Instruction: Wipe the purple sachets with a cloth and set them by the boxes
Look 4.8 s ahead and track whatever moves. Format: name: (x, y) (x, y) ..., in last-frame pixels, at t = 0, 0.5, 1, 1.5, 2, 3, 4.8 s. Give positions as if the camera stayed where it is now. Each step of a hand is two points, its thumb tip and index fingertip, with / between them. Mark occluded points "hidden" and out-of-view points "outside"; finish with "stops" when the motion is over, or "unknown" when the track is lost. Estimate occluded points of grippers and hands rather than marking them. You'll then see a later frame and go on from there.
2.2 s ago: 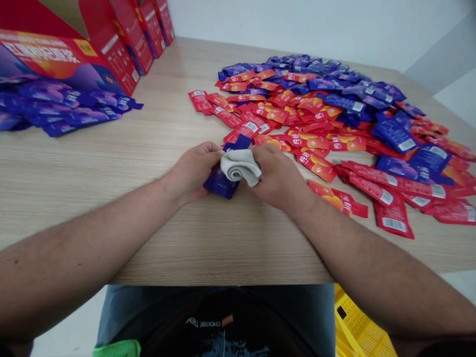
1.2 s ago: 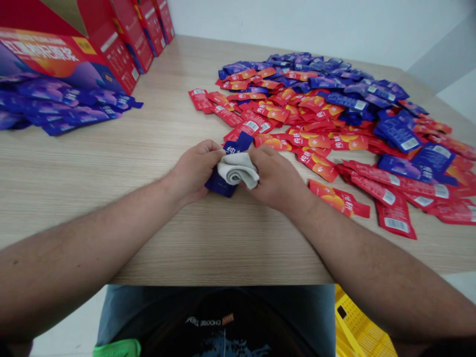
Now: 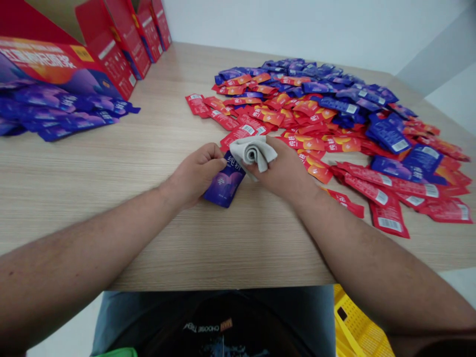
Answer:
rolled white cloth: (252, 154) (232, 183) (233, 178) (226, 191) (249, 157) hidden (251, 160)
purple sachet: (227, 178) (227, 168) (227, 162) (228, 160) (227, 175) (227, 179) (220, 165)
left hand: (230, 165)/(222, 164) (227, 162)/(220, 161) (222, 158)/(216, 157) (222, 156)/(215, 156) (227, 161)/(220, 158) (229, 165)/(222, 163) (237, 157)/(232, 156)
right hand: (242, 164)/(242, 153) (235, 185)/(234, 176) (233, 186)/(232, 175) (232, 193)/(227, 181) (243, 164)/(244, 153) unknown

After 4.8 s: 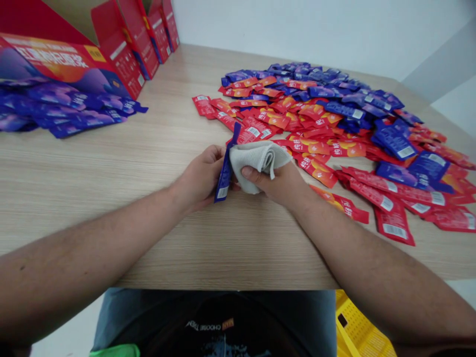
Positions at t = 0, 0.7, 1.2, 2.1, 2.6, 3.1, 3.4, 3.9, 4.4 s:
rolled white cloth: (258, 162) (265, 153) (260, 155) (251, 168) (246, 173) (231, 202) (233, 194) (249, 169) (241, 178)
purple sachet: (227, 166) (236, 161) (238, 176) (233, 174) (234, 173) (234, 171) (234, 169) (233, 177) (232, 176)
left hand: (244, 159)/(238, 157) (237, 153)/(243, 159) (237, 164)/(232, 164) (233, 163)/(228, 164) (232, 164)/(227, 162) unknown
right hand: (239, 171)/(238, 152) (247, 158)/(249, 144) (250, 165)/(251, 151) (250, 177)/(249, 168) (245, 185)/(243, 176) (240, 196)/(236, 188) (240, 194)/(238, 186) (247, 178)/(248, 168) (240, 188)/(235, 179)

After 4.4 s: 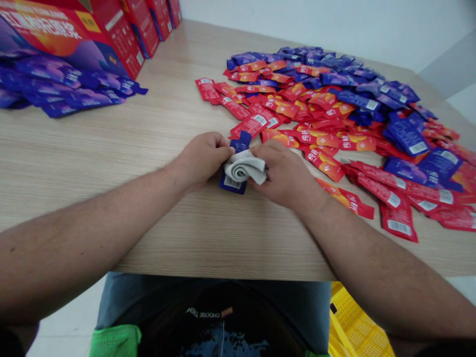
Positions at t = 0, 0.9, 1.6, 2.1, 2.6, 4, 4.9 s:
rolled white cloth: (245, 168) (248, 164) (255, 156) (239, 183) (239, 177) (255, 152) (233, 188)
purple sachet: (236, 165) (237, 163) (237, 154) (233, 153) (241, 157) (241, 179) (240, 152)
left hand: (236, 155)/(231, 155) (235, 154)/(230, 153) (231, 145)/(226, 144) (230, 144)/(225, 143) (239, 156)/(232, 154) (244, 165)/(235, 161) (236, 151)/(228, 150)
right hand: (244, 178)/(239, 168) (243, 177)/(239, 167) (249, 173)/(245, 163) (246, 180)/(239, 171) (241, 182)/(234, 170) (254, 158)/(254, 148) (241, 182)/(236, 170)

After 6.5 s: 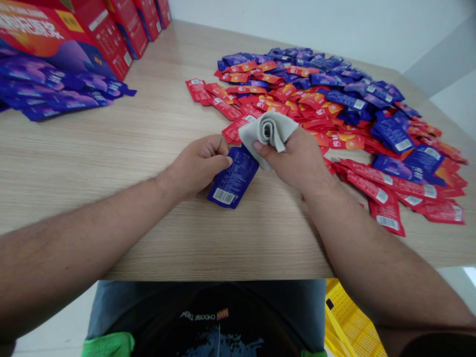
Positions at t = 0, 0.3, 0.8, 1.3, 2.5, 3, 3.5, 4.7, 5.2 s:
rolled white cloth: (267, 133) (252, 149) (255, 147) (225, 186) (253, 146) (266, 142) (257, 151) (237, 152) (239, 148)
purple sachet: (236, 175) (228, 172) (231, 167) (232, 147) (227, 161) (198, 133) outside hidden hidden
left hand: (235, 164)/(224, 160) (232, 155)/(223, 153) (231, 153)/(222, 152) (224, 146)/(216, 145) (223, 148)/(215, 144) (185, 119)/(178, 124) outside (239, 141)/(240, 134) (220, 124)/(214, 113)
right hand: (253, 146)/(255, 133) (241, 161)/(245, 152) (241, 160)/(244, 151) (234, 180)/(231, 169) (247, 156)/(248, 146) (256, 146)/(255, 141) (251, 152)/(250, 148) (236, 162)/(237, 155) (236, 158)/(241, 152)

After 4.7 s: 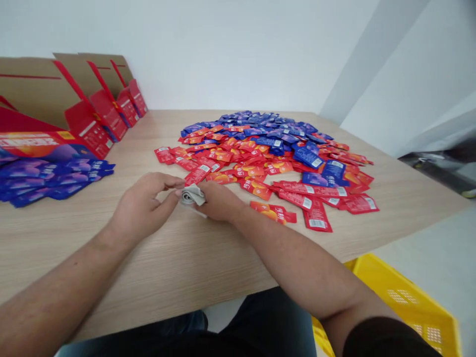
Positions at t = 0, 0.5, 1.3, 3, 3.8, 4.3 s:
bunch of purple sachets: (307, 156) (307, 156) (307, 156) (307, 156) (287, 151) (303, 148)
left hand: (180, 192)/(183, 186) (173, 180)/(170, 172) (191, 197)/(190, 191) stops
right hand: (191, 204)/(192, 198) (191, 201)/(197, 195) (186, 214)/(189, 201) (274, 155)/(272, 134) (272, 153)/(275, 132) (279, 140)/(277, 133)

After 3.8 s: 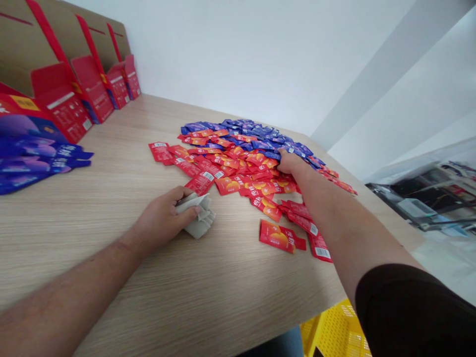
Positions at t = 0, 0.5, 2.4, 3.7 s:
rolled white cloth: (198, 214) (198, 214) (154, 168) (162, 175)
bunch of purple sachets: (292, 171) (308, 171) (219, 229) (206, 237)
purple sachet: (319, 205) (319, 205) (319, 205) (285, 196)
left hand: (199, 208)/(195, 202) (199, 208)/(195, 203) (144, 165)/(142, 164) (156, 171)/(152, 169)
right hand: (275, 169)/(279, 149) (285, 159)/(282, 151) (240, 241)/(225, 219) (297, 191)/(297, 193)

